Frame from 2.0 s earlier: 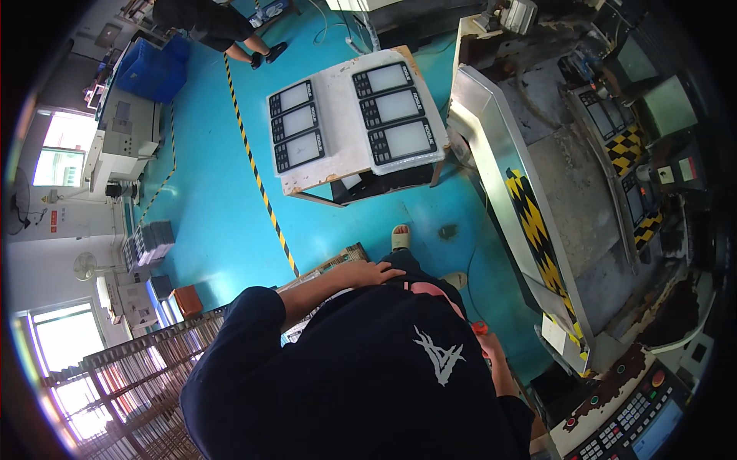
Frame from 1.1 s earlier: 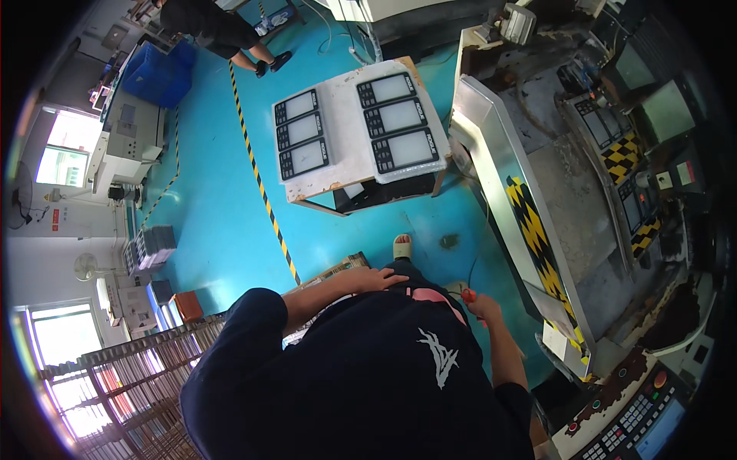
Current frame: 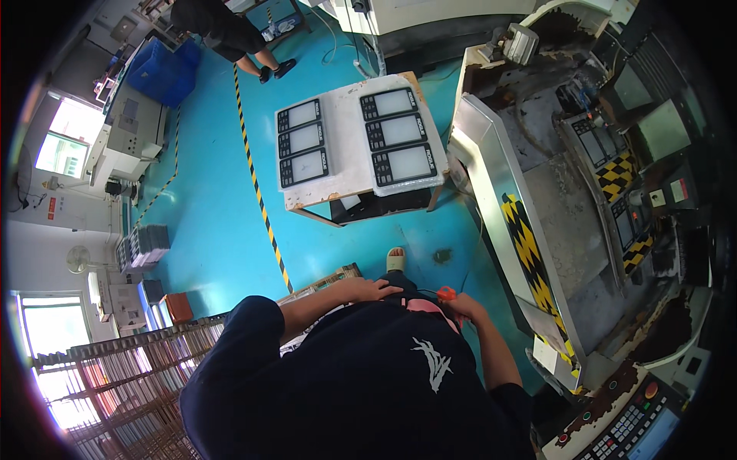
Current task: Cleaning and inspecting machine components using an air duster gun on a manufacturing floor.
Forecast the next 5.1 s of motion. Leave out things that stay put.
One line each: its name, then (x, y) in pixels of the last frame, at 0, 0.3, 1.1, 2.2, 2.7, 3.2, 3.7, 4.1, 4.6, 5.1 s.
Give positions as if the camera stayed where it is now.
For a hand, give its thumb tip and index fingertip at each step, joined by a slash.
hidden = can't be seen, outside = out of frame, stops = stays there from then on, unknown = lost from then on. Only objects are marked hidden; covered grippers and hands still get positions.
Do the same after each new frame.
orange air duster gun: (446, 294) (442, 290) (424, 285) (431, 289) (477, 329) (479, 347) (472, 345) (477, 342) (475, 348) (474, 353)
left hand: (385, 303)/(401, 289) (381, 306)/(398, 292) (355, 315)/(370, 293) (349, 295)/(363, 282) (352, 302)/(368, 286) (372, 295)/(387, 289) (380, 290)/(395, 288) (387, 291)/(398, 287) stops
right hand: (442, 303)/(451, 313) (438, 298)/(448, 308) (422, 292)/(432, 300) (431, 298)/(439, 306) (471, 333)/(476, 339) (473, 350)/(477, 357) (466, 348)/(471, 356) (474, 341)/(481, 350) (471, 349)/(475, 358) (469, 355)/(469, 365)

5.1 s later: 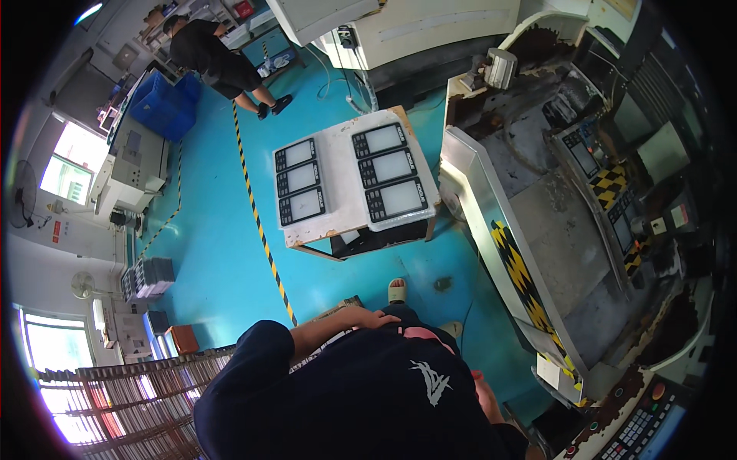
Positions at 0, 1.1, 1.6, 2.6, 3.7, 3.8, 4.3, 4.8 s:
orange air duster gun: (477, 377) (463, 334) (463, 254) (508, 295) (452, 287) (450, 292) (448, 301) (453, 304)
left hand: (391, 321)/(400, 322) (381, 331)/(400, 323) (388, 325)/(399, 321) (395, 323)/(404, 322) (404, 240)/(393, 218) (395, 213)/(383, 192) (384, 197)/(377, 177) (396, 188)/(384, 174)
right hand: (472, 379)/(473, 389) (461, 344)/(470, 349) (457, 263)/(463, 270) (499, 297)/(489, 310) (446, 298)/(446, 302) (448, 301)/(449, 302) (443, 308)/(446, 314) (447, 312)/(449, 318)

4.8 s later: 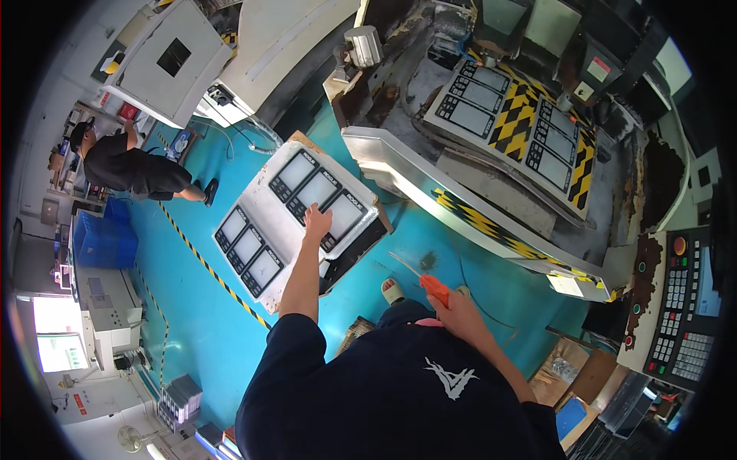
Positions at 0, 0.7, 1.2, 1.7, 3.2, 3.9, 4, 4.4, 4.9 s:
orange air duster gun: (434, 287) (428, 292) (408, 300) (445, 278) (480, 275) (487, 276) (489, 274) (496, 272) (500, 280)
left hand: (331, 210)/(314, 203) (338, 220)/(322, 204) (313, 191)/(317, 192) (331, 156)/(343, 155) (311, 110)/(357, 107) (478, 214)/(490, 168) (482, 217)/(498, 171) (501, 208)/(510, 182) (469, 196)/(484, 183)
right hand: (432, 298)/(438, 301) (426, 301)/(433, 302) (411, 307)/(419, 308) (436, 290)/(437, 308) (471, 285)/(470, 307) (480, 287)/(473, 306) (482, 286)/(476, 305) (489, 285)/(481, 296) (496, 291)/(486, 316)

